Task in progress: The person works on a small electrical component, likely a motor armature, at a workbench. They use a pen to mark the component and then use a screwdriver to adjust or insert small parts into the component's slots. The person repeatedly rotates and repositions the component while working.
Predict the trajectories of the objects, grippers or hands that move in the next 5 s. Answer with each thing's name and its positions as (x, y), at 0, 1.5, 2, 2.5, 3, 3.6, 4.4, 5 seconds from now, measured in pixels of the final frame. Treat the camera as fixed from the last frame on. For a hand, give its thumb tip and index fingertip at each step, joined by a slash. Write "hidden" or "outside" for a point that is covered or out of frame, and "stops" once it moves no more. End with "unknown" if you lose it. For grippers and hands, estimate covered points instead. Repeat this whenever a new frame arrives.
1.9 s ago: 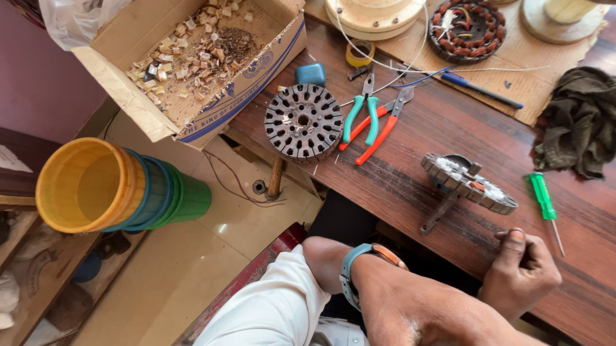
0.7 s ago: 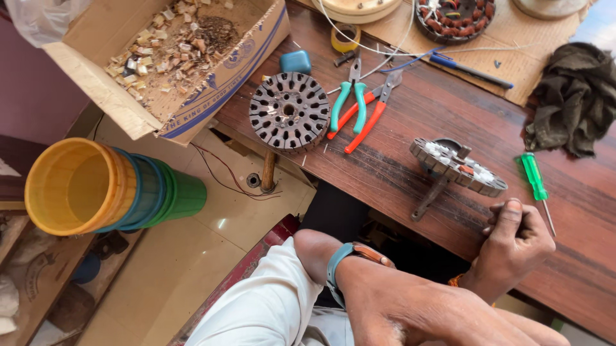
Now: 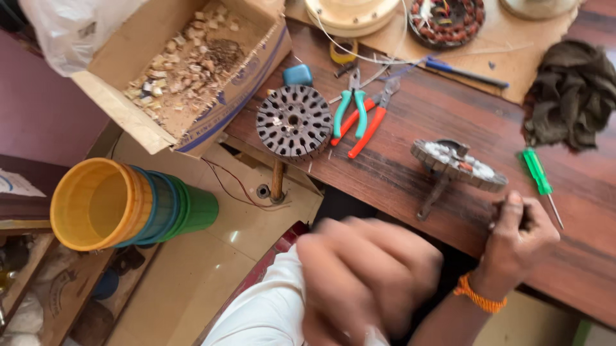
marker pen: (467, 74) (526, 175) (535, 169) (615, 273) (510, 289) outside (602, 326) (585, 302)
blue pen cap: (438, 64) (486, 155) (508, 154) (603, 258) (427, 256) hidden hidden hidden
left hand: outside/(357, 329) (243, 238)/(216, 238) (183, 218)/(226, 222) (487, 264)/(492, 242) (433, 186)/(465, 143) (335, 157)/(348, 162) (354, 152)/(359, 152) (446, 200)/(457, 165)
right hand: (515, 191)/(497, 204) (514, 166)/(515, 152) (522, 162)/(529, 146) (587, 255)/(604, 225) (535, 253)/(545, 253) (615, 317)/(610, 286) (582, 287)/(573, 280) (528, 266)/(547, 236)

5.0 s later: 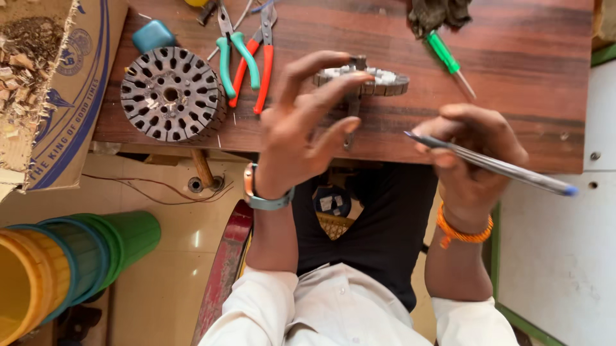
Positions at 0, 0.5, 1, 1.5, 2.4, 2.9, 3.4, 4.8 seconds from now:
stator disc on shaft: (361, 82) (363, 81) (363, 79) (365, 73) (365, 75) (365, 74) stops
marker pen: (491, 164) (455, 111) (451, 114) (478, 97) (446, 115) (466, 106) (471, 62) (457, 53)
left hand: (355, 121)/(351, 81) (384, 93)/(376, 65) (379, 100)/(374, 72) (371, 99)/(380, 73) (371, 93)/(371, 62) (373, 90)/(376, 64) stops
right hand: (441, 153)/(449, 120) (399, 98)/(415, 74) (398, 96)/(416, 71) (433, 98)/(436, 78) (411, 95)/(431, 77) (428, 93)/(435, 69) (437, 34)/(441, 28) (426, 34)/(433, 19)

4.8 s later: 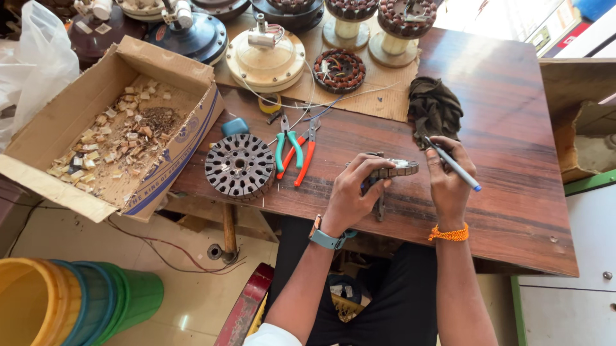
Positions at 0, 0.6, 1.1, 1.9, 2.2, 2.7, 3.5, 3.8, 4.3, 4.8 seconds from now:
marker pen: (452, 164) (454, 166) (453, 167) (461, 192) (460, 199) (454, 201) (455, 198) (475, 195) (471, 151) (492, 223)
blue pen cap: hidden hidden hidden (360, 192) (362, 193) (360, 195) (355, 189) (353, 187) (194, 172) (330, 215)
left hand: (389, 181)/(391, 163) (389, 182)/(390, 164) (386, 179)/(388, 161) (390, 186)/(389, 169) (392, 186)/(392, 169) (391, 188)/(391, 171) (389, 189)/(389, 172) (383, 179)/(384, 162) (171, 150)/(174, 140) (315, 183)/(333, 170)
right hand: (428, 149)/(433, 140) (430, 149)/(433, 142) (430, 148)/(432, 141) (407, 185)/(414, 174) (407, 187)/(414, 178) (403, 186)/(410, 179) (403, 182)/(412, 176) (432, 187)/(428, 170) (450, 146)/(444, 150) (477, 220)/(470, 216)

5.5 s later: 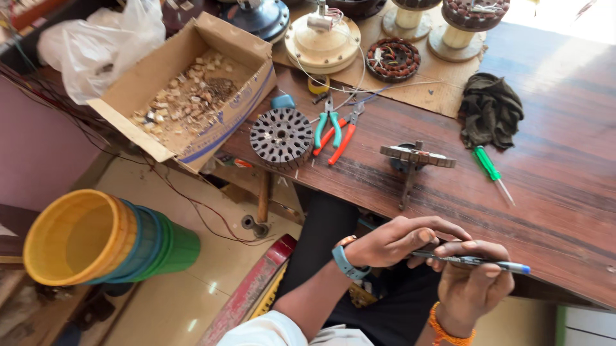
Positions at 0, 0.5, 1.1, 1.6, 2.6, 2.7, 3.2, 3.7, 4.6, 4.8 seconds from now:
marker pen: (472, 261) (483, 269) outside outside (413, 248) (414, 244) (400, 248) (390, 232) (368, 203) (368, 202)
blue pen cap: hidden hidden hidden hidden (339, 204) (338, 202) (346, 203) (346, 203) (347, 203) (354, 202)
left hand: (430, 233)/(461, 237) (432, 237)/(457, 230) (445, 256)/(468, 255) (453, 267)/(468, 267) (310, 163)/(324, 166) (309, 160)/(319, 159) (308, 159)/(318, 168) (319, 159)/(329, 168) (326, 161)/(331, 149) (331, 163)/(336, 151)
right hand: (498, 271)/(467, 247) (501, 262)/(466, 245) (511, 289)/(482, 271) (512, 317)/(485, 289) (405, 246)/(398, 237) (410, 246)/(401, 237) (408, 251)/(402, 243) (395, 236)/(391, 232) (390, 239)/(389, 237) (393, 241)/(394, 236)

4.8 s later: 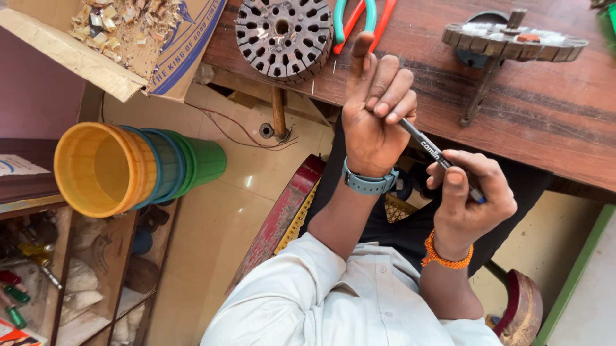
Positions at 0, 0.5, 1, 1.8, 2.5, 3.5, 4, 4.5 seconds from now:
stator disc on shaft: (514, 41) (514, 41) (514, 41) (505, 35) (501, 35) (507, 35) (507, 32) (509, 37)
marker pen: (438, 157) (442, 149) (612, 59) (600, 15) stops
blue pen cap: (397, 117) (427, 113) (576, 23) hidden hidden outside stops
left hand: (361, 60)/(369, 41) (429, 69)/(444, 85) (395, 64)/(406, 64) (455, 54)/(459, 11) (432, 75)/(444, 68) (506, 86)/(510, 69) (500, 65)/(503, 54) (505, 55)/(500, 39)
right hand: (452, 169)/(450, 155) (459, 152)/(456, 134) outside (569, 79)/(564, 72) (492, 82)/(491, 74) (540, 71)/(549, 74) (557, 13)/(563, 13) outside

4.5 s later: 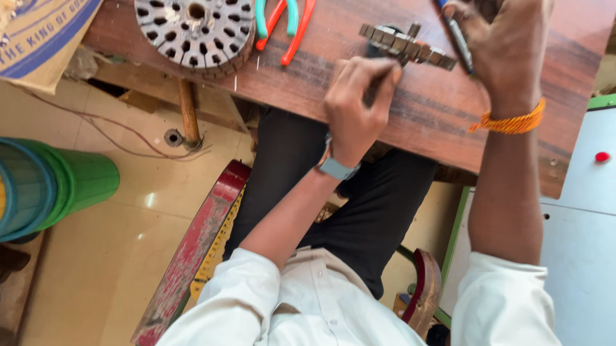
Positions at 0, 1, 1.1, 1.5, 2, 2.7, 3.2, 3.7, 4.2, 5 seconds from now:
left hand: (405, 62)/(401, 48) (406, 69)/(435, 32) (404, 70)/(434, 33) (405, 65)/(440, 27) (388, 92)/(396, 85) (394, 69)/(388, 65) (411, 72)/(434, 28) (408, 69)/(429, 35) (397, 64)/(433, 35) (395, 74)/(385, 72)
right hand: (468, 4)/(474, 12) (432, 58)/(441, 52) (430, 59)/(439, 56) (397, 82)/(402, 78) (398, 121)/(401, 112) (431, 21)/(434, 20) (449, 8)/(450, 8) (437, 66)/(441, 65) (399, 94)/(401, 91) (453, 27)/(460, 35)

